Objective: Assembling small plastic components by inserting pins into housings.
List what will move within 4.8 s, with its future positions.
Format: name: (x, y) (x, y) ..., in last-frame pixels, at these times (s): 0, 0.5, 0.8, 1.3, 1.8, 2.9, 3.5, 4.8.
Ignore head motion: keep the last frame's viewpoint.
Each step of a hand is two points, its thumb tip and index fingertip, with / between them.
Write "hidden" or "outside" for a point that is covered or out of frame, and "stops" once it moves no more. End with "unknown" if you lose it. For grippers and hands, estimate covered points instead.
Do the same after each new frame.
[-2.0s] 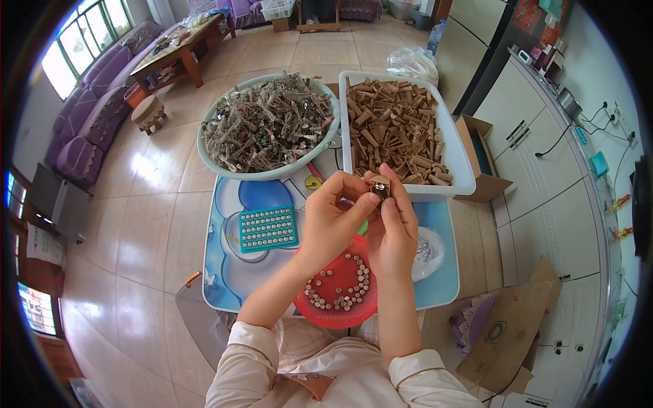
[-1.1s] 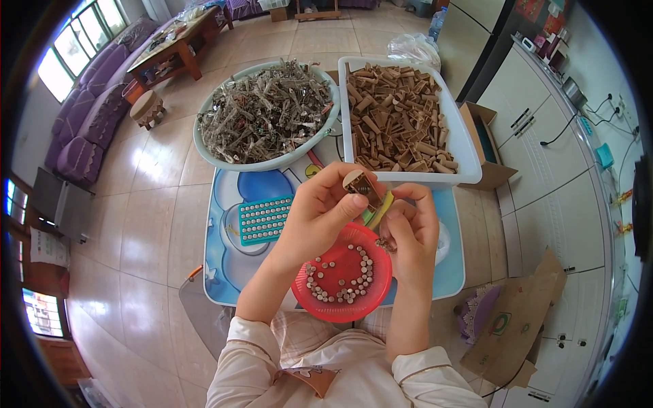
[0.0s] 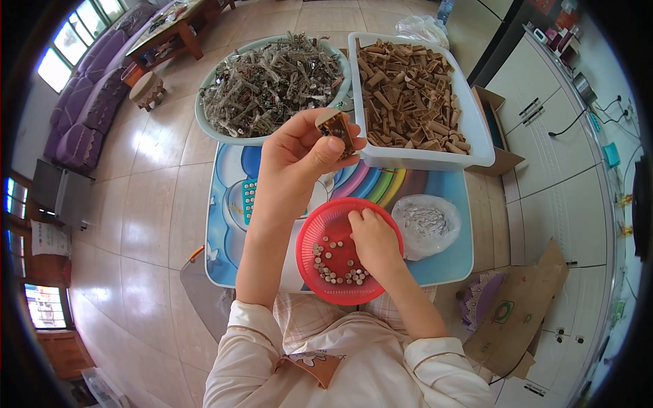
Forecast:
brown half housing with LED wire string: (336, 135) (349, 164) (368, 174) (382, 180) (369, 168) (371, 173) (374, 168) (375, 185)
silver button battery: hidden hidden (379, 193) (387, 176) hidden hidden hidden hidden
left hand: (337, 138)/(342, 117) (353, 164)/(364, 133) (369, 178)/(380, 151) (384, 184)/(395, 163) (374, 173)/(382, 150) (377, 175)/(387, 155) (379, 169)/(388, 152) (375, 193)/(386, 177)
right hand: (356, 231)/(357, 223) (375, 203)/(381, 192) (377, 194)/(403, 198) (395, 181)/(420, 171) (377, 222)/(378, 211) (379, 206)/(381, 197) (337, 238)/(333, 232) (388, 189)/(392, 158)

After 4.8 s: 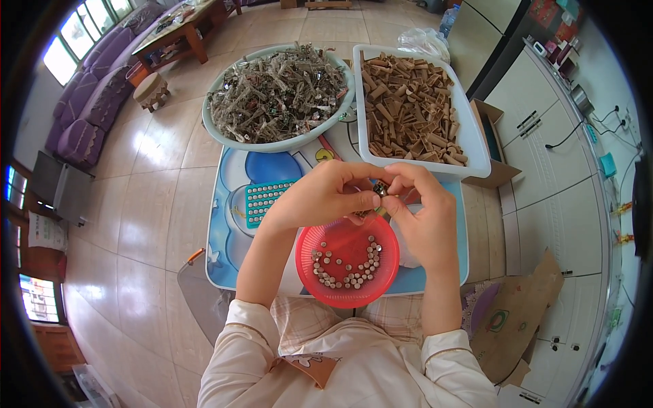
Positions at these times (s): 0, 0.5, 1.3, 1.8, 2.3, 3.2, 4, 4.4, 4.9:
brown half housing with LED wire string: (377, 192) (379, 189) (300, 144) (310, 147) (359, 174) (381, 192) (384, 195) (367, 174) (359, 167)
left hand: (378, 199)/(388, 184) (376, 197)/(386, 186) (301, 136)/(314, 122) (311, 140)/(324, 128) (359, 171)/(371, 162) (377, 204)/(392, 182) (380, 207)/(394, 187) (372, 177)/(383, 168) (364, 160)/(373, 150)
right hand: (390, 196)/(395, 167) (389, 198)/(391, 170) (373, 300)/(372, 294) (373, 302)/(374, 290) (358, 236)/(361, 228) (392, 200)/(403, 197) (385, 194)/(399, 178) (385, 172)/(385, 166) (407, 109)/(407, 110)

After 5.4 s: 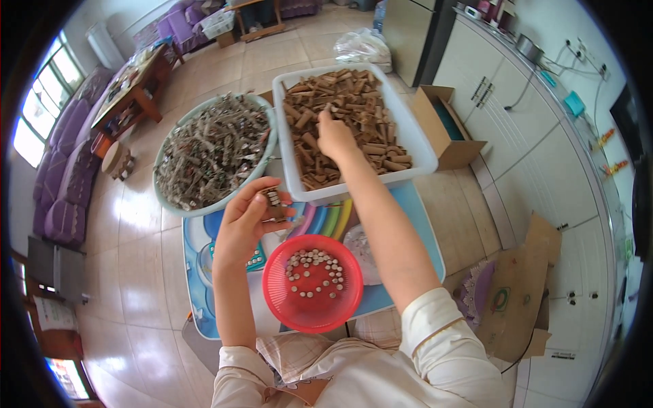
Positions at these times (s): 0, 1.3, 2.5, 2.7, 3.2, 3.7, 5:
brown half housing with LED wire string: (272, 203) (262, 186) (285, 202) (271, 203) (284, 232) (282, 230) (293, 259)
brown half housing cover: hidden (311, 108) (290, 192) (277, 214) (318, 233) (293, 230) (296, 262)
left hand: (258, 195)/(273, 182) (247, 186)/(257, 170) (266, 201)/(274, 178) (260, 209)/(268, 183) (278, 245)/(283, 204) (283, 247)/(287, 208) (281, 282)/(303, 239)
right hand: (321, 133)/(322, 120) (313, 115)/(315, 107) (309, 191)/(298, 178) (293, 230)/(283, 212) (310, 256)/(321, 219) (293, 250)/(299, 221) (295, 263)/(297, 247)

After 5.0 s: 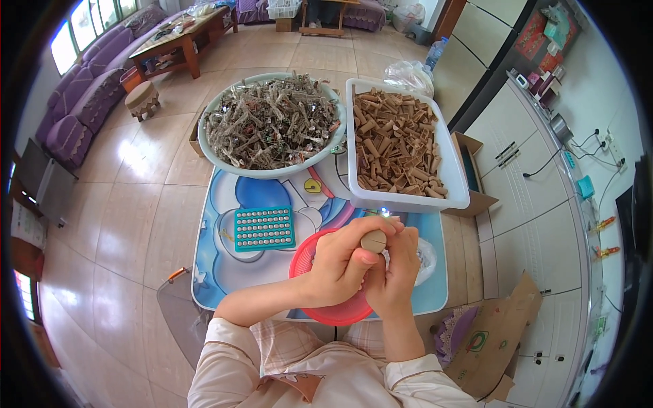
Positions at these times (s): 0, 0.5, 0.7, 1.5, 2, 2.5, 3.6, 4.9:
brown half housing with LED wire string: (372, 241) (358, 199) (350, 188) (366, 199) (383, 243) (414, 261) (388, 233) (362, 219)
brown half housing cover: (375, 244) (359, 199) (352, 189) (367, 199) (386, 243) (417, 262) (391, 234) (363, 221)
left hand: (376, 255)/(389, 224) (357, 196)/(367, 184) (334, 174)/(353, 172) (351, 180)/(370, 190) (386, 225)/(393, 237) (395, 283)/(414, 226) (393, 235)/(406, 230) (362, 194)/(383, 209)
right hand: (364, 246)/(373, 232) (368, 241)/(372, 211) (361, 242)/(371, 205) (401, 235)/(416, 207) (373, 261)/(374, 229) (399, 260)/(404, 246) (390, 261)/(395, 252) (404, 264)/(408, 258)

